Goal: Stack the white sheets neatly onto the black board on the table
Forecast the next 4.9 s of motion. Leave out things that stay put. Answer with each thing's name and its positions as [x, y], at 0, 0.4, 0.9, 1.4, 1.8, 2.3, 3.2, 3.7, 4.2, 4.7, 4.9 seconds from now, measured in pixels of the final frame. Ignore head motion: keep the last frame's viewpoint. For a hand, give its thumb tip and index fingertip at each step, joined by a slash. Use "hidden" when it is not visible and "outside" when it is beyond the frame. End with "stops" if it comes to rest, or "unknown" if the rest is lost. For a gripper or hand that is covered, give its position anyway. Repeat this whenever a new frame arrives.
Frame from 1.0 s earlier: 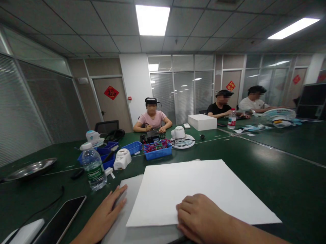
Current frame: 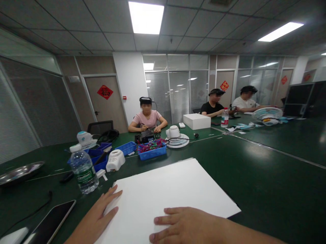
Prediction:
black board: [165, 202] [165, 202] [165, 201] [162, 195] [162, 194] [168, 180] [244, 165] [221, 185] [160, 212] [154, 208] [155, 208]
opaque white sheet: [166, 202] [164, 198] [164, 198] [160, 190] [160, 190] [167, 173] [248, 160] stops
left hand: [117, 206]/[121, 192] [116, 205]/[122, 191] [116, 203]/[121, 191] [114, 205]/[119, 195] [117, 212]/[120, 193] [113, 203]/[116, 187] [112, 202]/[117, 192] [110, 199]/[115, 191] [99, 191]/[112, 189] [119, 222]/[119, 195] [123, 222]/[122, 194]
right hand: outside outside/[160, 222] outside/[163, 239] [185, 238]/[180, 229] [184, 213]/[178, 206] [195, 177]/[191, 173] [241, 145]/[241, 143] [234, 179]/[223, 166] outside/[165, 234] [216, 160]/[220, 153] [202, 182]/[195, 167]

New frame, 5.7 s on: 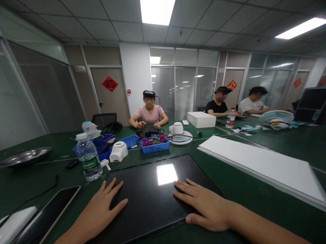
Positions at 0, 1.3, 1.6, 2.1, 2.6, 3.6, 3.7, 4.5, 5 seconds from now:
opaque white sheet: [262, 162] [197, 182] [165, 194] [160, 195] stops
translucent white sheet: hidden [260, 164] [260, 164] [260, 164] [271, 170] [167, 192] [166, 193] [159, 195] [159, 195]
translucent white sheet: hidden hidden hidden hidden hidden [259, 163] [259, 163] [259, 163] [272, 171]
left hand: [126, 199]/[122, 182] [116, 188]/[120, 181] [120, 197]/[122, 183] [114, 194]/[121, 185] [121, 195]/[121, 184] [118, 194]/[119, 178] [116, 194]/[120, 179] [117, 192]/[122, 183] [118, 191]/[119, 184]
right hand: [190, 227]/[174, 195] [185, 200]/[185, 203] [177, 243]/[166, 231] [220, 162]/[223, 153] [225, 160]/[224, 163] [197, 234]/[177, 202] [197, 230]/[178, 199] [218, 162]/[220, 154] [220, 160]/[222, 163]

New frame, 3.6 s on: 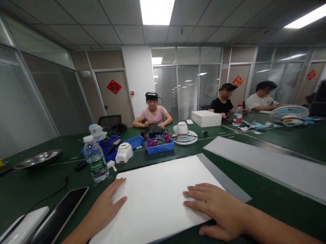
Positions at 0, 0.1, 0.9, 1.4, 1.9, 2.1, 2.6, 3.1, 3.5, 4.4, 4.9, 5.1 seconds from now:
translucent white sheet: [173, 195] [172, 196] [165, 198] [165, 198] [165, 198] hidden hidden hidden hidden hidden hidden hidden
translucent white sheet: [267, 165] [267, 165] [267, 165] [292, 175] [185, 202] [176, 198] [171, 199] [165, 200] [169, 197] [153, 204] stops
translucent white sheet: hidden hidden hidden [276, 166] [276, 166] [276, 166] [276, 166] [276, 166] [276, 166] [269, 176] [225, 185] [185, 197]
left hand: [124, 196]/[125, 180] [122, 196]/[125, 181] [123, 195]/[127, 185] [124, 194]/[125, 186] [123, 193]/[125, 186] [124, 191]/[125, 185] [122, 191]/[124, 186] [119, 192]/[123, 183] [120, 192]/[124, 184] [119, 194]/[122, 186] [118, 193]/[120, 184] [119, 191]/[120, 183]
right hand: [207, 242]/[184, 206] [207, 238]/[185, 203] [226, 163]/[228, 155] [228, 161]/[231, 164] outside/[184, 224] outside/[180, 219] [198, 236]/[184, 203] [200, 241]/[182, 211] [200, 202]/[190, 186] [225, 167]/[228, 169] [204, 188]/[202, 187] [187, 231]/[183, 221]

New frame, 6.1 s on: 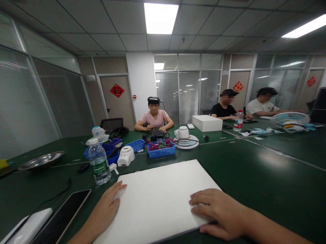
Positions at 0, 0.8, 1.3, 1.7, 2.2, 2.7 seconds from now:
left hand: [117, 199]/[124, 186] [122, 196]/[126, 187] [124, 198]/[128, 188] [125, 194]/[127, 186] [123, 193]/[126, 183] [121, 190]/[126, 182]
right hand: [204, 235]/[191, 215] [201, 234]/[192, 213] [200, 239]/[191, 212] [199, 234]/[192, 216] [203, 235]/[188, 201] [206, 235]/[202, 232]

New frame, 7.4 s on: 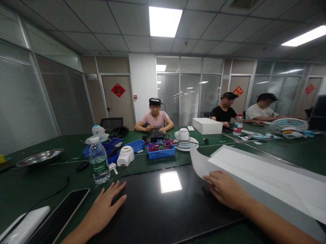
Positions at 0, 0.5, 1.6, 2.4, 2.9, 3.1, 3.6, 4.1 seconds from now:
translucent white sheet: hidden hidden hidden [261, 171] [261, 171] [261, 171] [270, 176] [265, 184]
translucent white sheet: [275, 174] [275, 174] [271, 177] [194, 194] [178, 199] [174, 201] [173, 205] [171, 204]
translucent white sheet: [255, 190] [179, 196] [123, 220] [123, 220] [123, 220] hidden hidden hidden
right hand: [212, 185]/[204, 180] [195, 208]/[188, 197] [232, 172]/[232, 167] [193, 219]/[187, 213] [204, 186]/[202, 185] [202, 194]/[200, 195] [228, 170]/[232, 166] [220, 174]/[220, 165]

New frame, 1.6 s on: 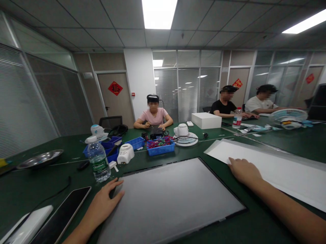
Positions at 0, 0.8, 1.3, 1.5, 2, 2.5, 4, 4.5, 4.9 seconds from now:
translucent white sheet: hidden [259, 162] [259, 162] [259, 162] [268, 167] [263, 175] [186, 193] [168, 198] [166, 202]
translucent white sheet: [269, 168] [192, 188] [177, 193] [174, 196] [172, 200] [171, 198] [171, 198] hidden hidden
right hand: [231, 165]/[231, 160] [191, 212]/[186, 207] [202, 179]/[200, 179] [201, 187]/[199, 189] [227, 163]/[231, 158] [219, 168]/[219, 158] [195, 192]/[195, 186] [200, 179]/[201, 177] [230, 163]/[231, 165]

